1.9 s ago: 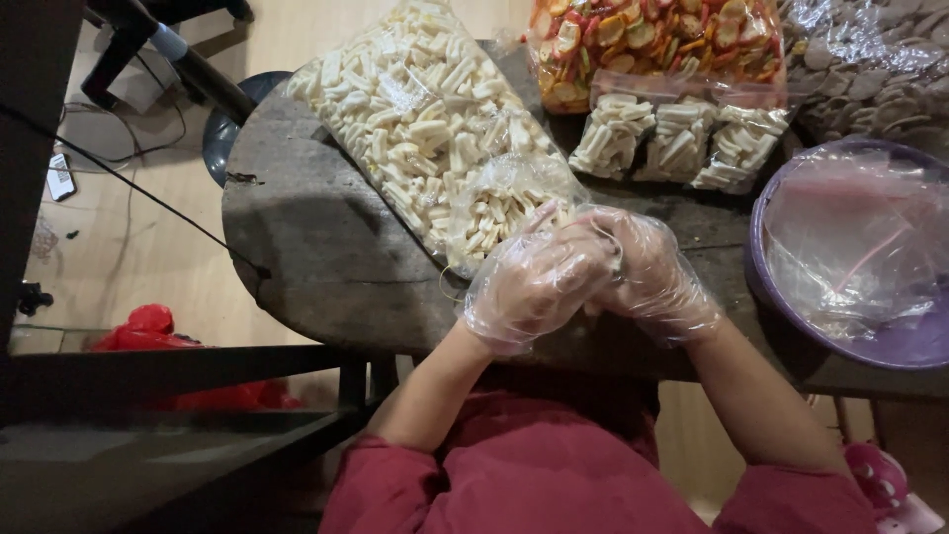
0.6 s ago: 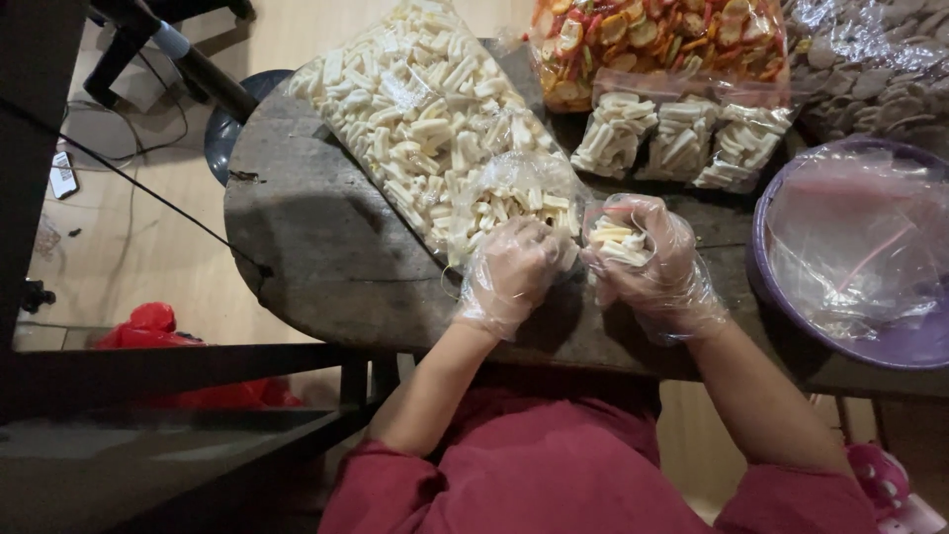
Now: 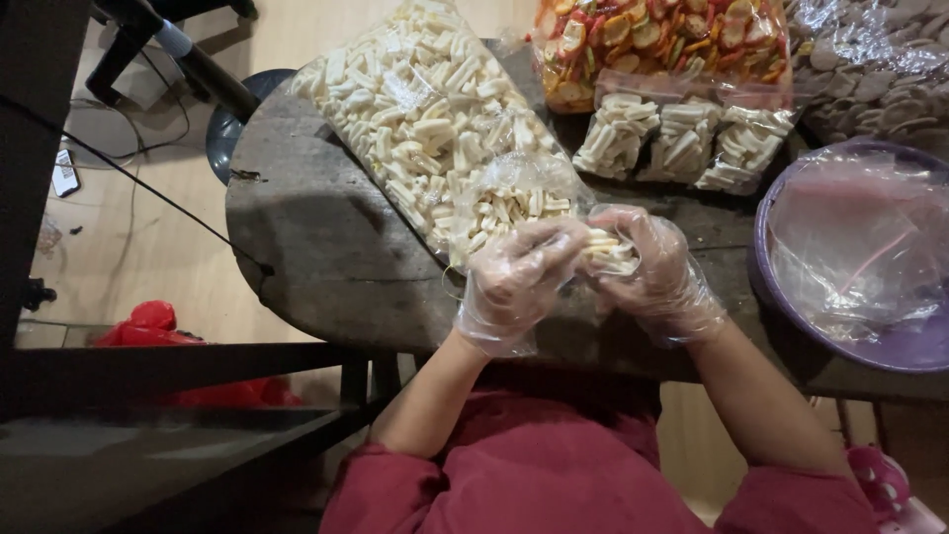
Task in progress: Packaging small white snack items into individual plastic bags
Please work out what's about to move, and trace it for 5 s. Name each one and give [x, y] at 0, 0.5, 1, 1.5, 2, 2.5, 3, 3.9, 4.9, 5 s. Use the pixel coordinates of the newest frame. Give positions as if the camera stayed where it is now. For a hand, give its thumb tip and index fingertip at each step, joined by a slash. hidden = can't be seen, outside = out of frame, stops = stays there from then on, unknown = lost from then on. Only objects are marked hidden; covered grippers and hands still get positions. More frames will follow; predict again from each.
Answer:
small zip bag of white snack sticks: [609, 252] [608, 257] [614, 263] [602, 270] [582, 282] [559, 267] [559, 287] [580, 304] [561, 306] [557, 305]
handful of white snack sticks: [592, 240] [599, 252] [617, 259] hidden hidden hidden hidden hidden hidden hidden
left hand: [585, 250]/[589, 237] [580, 255]/[587, 249] [603, 270]/[605, 258] [596, 261]/[597, 259] [580, 260]/[584, 262] [550, 245]/[554, 230] [554, 253]/[555, 249] [579, 281]/[562, 279] [551, 257]/[551, 255] [544, 246]/[549, 251]
right hand: [570, 263]/[592, 216] [564, 263]/[589, 226] [570, 275]/[587, 226] [581, 278]/[597, 204] [580, 287]/[593, 276] [583, 259]/[591, 250] [575, 254]/[582, 251] [577, 242]/[579, 250] stops

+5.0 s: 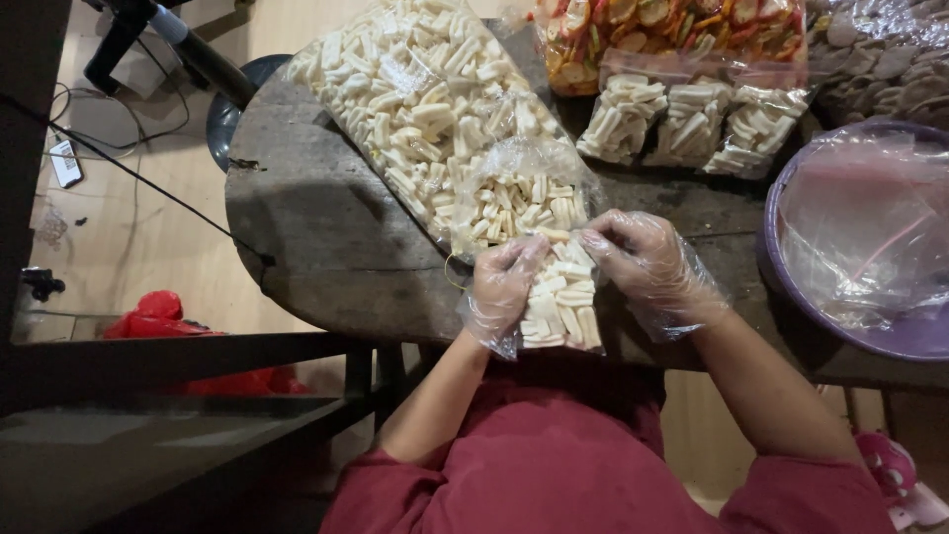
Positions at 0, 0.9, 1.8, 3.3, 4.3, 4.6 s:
small zip bag of white snack sticks: [560, 294] [564, 295] [574, 248] [579, 270] [583, 270] [619, 244]
left hand: [547, 234]/[551, 239] [551, 253]/[559, 241] [612, 287]/[559, 178] [581, 256]/[559, 254] [590, 225]/[591, 221] [630, 213]/[629, 205]
right hand: [585, 231]/[585, 234] [583, 233]/[582, 235] [615, 232]/[625, 233] [604, 236]/[613, 239] [611, 232]/[613, 236] [695, 203]/[712, 205]

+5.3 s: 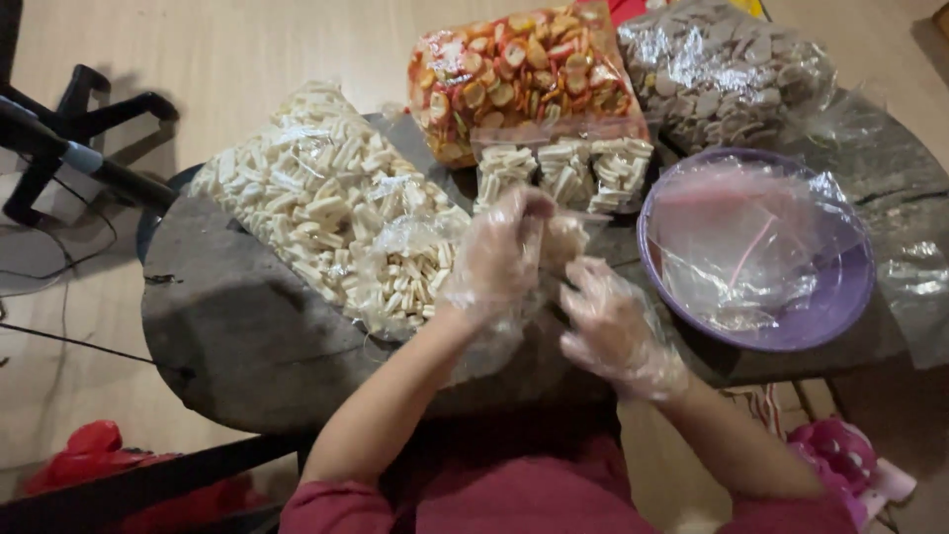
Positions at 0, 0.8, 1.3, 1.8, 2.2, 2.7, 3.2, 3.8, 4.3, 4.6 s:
small zip bag of white snack sticks: [558, 237] [546, 197] stops
purple plastic bowl of empty bags: [756, 249] [756, 249] [756, 249] [756, 249] [756, 249] [756, 249] [748, 248] [717, 262] stops
left hand: [539, 220]/[552, 210] [563, 270]/[568, 259] [568, 279]/[573, 275] [568, 278]/[570, 279] [559, 281]/[565, 280] [582, 285]/[578, 279] [628, 306]/[638, 298] [711, 254]/[747, 239] [679, 251]/[688, 207] [679, 241]/[701, 228]
right hand: [560, 331]/[557, 288] [526, 242]/[533, 198] [535, 230]/[550, 179] [541, 226]/[548, 184] [555, 225]/[590, 179] [571, 254]/[580, 237] [764, 293]/[767, 302] [748, 305]/[738, 336] stops

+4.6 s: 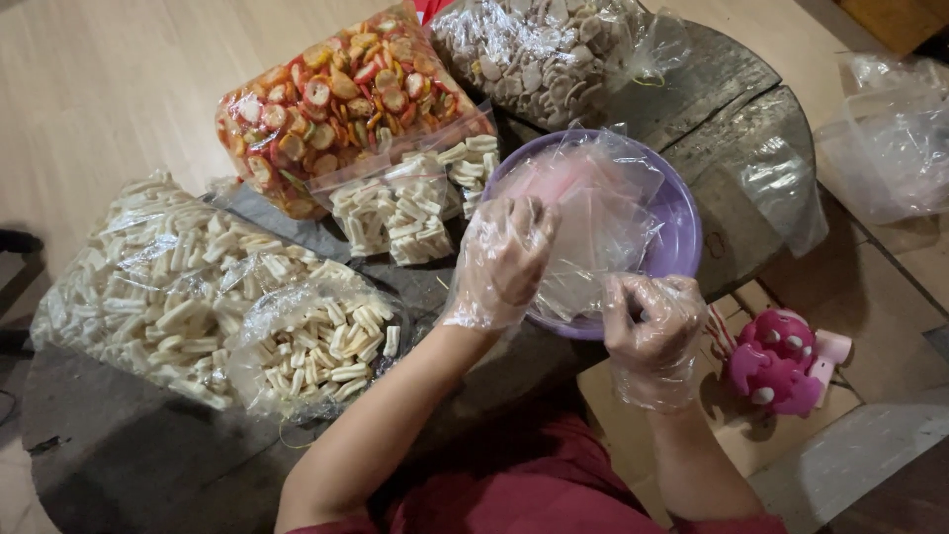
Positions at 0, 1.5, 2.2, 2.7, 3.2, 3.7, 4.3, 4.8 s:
empty clear zip bag: [578, 249] [568, 258] [522, 277] [460, 310] [387, 377] [358, 480] [357, 478] [352, 466]
purple plastic bowl of empty bags: [592, 234] [579, 229] [572, 224] [557, 233] [542, 245] [466, 328] stops
left hand: [540, 233]/[557, 213] [509, 285]/[515, 260] [436, 268]/[458, 251] [436, 267]/[441, 245] [368, 363]/[367, 349] [346, 429]/[344, 437] [319, 462]/[312, 443] [294, 449]/[306, 445]
right hand: [617, 274]/[614, 307] [625, 258]/[653, 199] [622, 255]/[613, 271] [632, 238]/[641, 208] [535, 325]/[542, 310] [353, 513]/[350, 353] [362, 424]/[375, 436] [359, 437]/[367, 407]

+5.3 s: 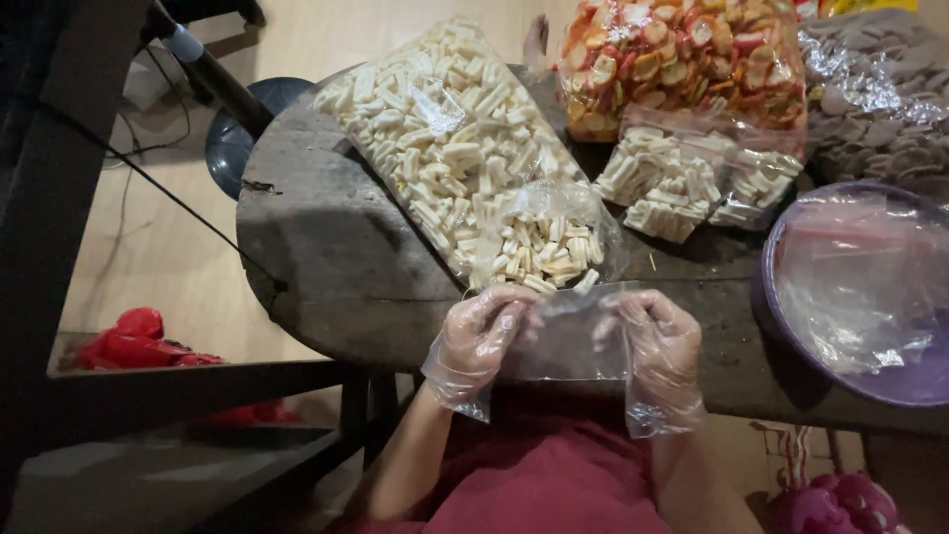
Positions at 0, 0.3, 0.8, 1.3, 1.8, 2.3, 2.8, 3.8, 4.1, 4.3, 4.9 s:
empty clear zip bag: [569, 335] [570, 319] [574, 290] [580, 277] [586, 272] [597, 272] [595, 276] [594, 277] [592, 278] [584, 278] [594, 264]
left hand: [523, 303]/[538, 304] [497, 291]/[500, 301] [580, 303]/[574, 282] [571, 290]/[563, 285] [565, 289]/[548, 290] [573, 296]/[571, 289] [569, 289]/[567, 287] [572, 293]/[568, 290] [568, 297]/[558, 305] [571, 293]/[561, 301] [583, 302]/[565, 305]
right hand: [620, 294]/[611, 301] [671, 282]/[677, 290] [574, 293]/[568, 292] [571, 293]/[576, 293] [570, 292]/[576, 290] [574, 296]/[578, 298] [560, 301]/[568, 288] [545, 318]/[552, 284] [561, 314]/[561, 297] [563, 313]/[565, 298] [566, 301]/[572, 303]

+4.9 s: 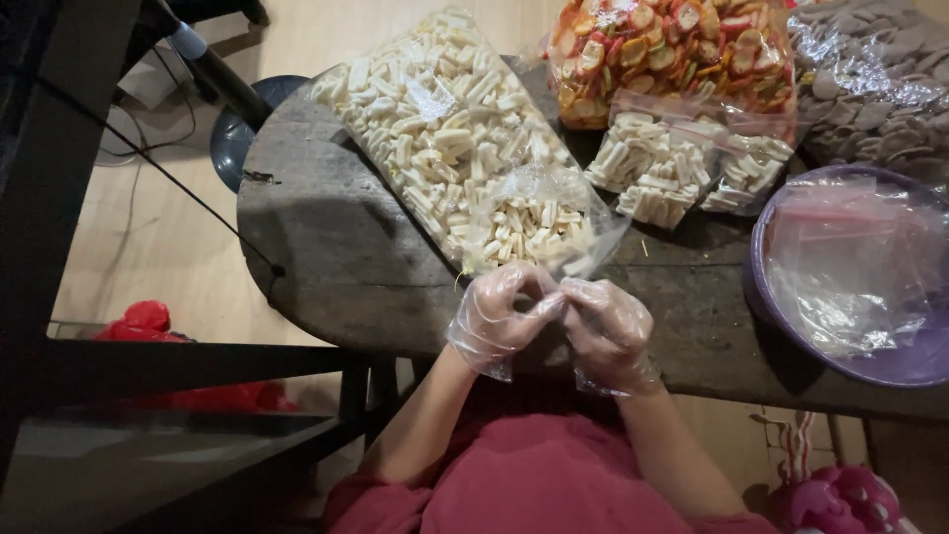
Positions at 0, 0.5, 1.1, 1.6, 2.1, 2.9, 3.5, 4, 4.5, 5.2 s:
empty clear zip bag: [584, 257] [577, 258] [597, 256] [573, 261] [581, 242] [574, 249] [562, 247] [558, 245] [547, 248] [541, 254]
left hand: [573, 293]/[555, 296] [556, 290]/[547, 279] [559, 288]/[563, 285] [546, 286]/[556, 274] [555, 289]/[577, 276] [570, 311]/[587, 297] [584, 329]/[590, 255] [586, 269]/[566, 212] [573, 285]/[543, 199] [568, 288]/[545, 210]
right hand: [557, 293]/[562, 294] [575, 285]/[582, 295] [579, 302]/[587, 310] [556, 311]/[559, 306] [567, 294]/[570, 283] [587, 299]/[583, 271] [589, 310]/[598, 306] [548, 354]/[555, 314] [590, 336]/[550, 300] [566, 343]/[547, 305]

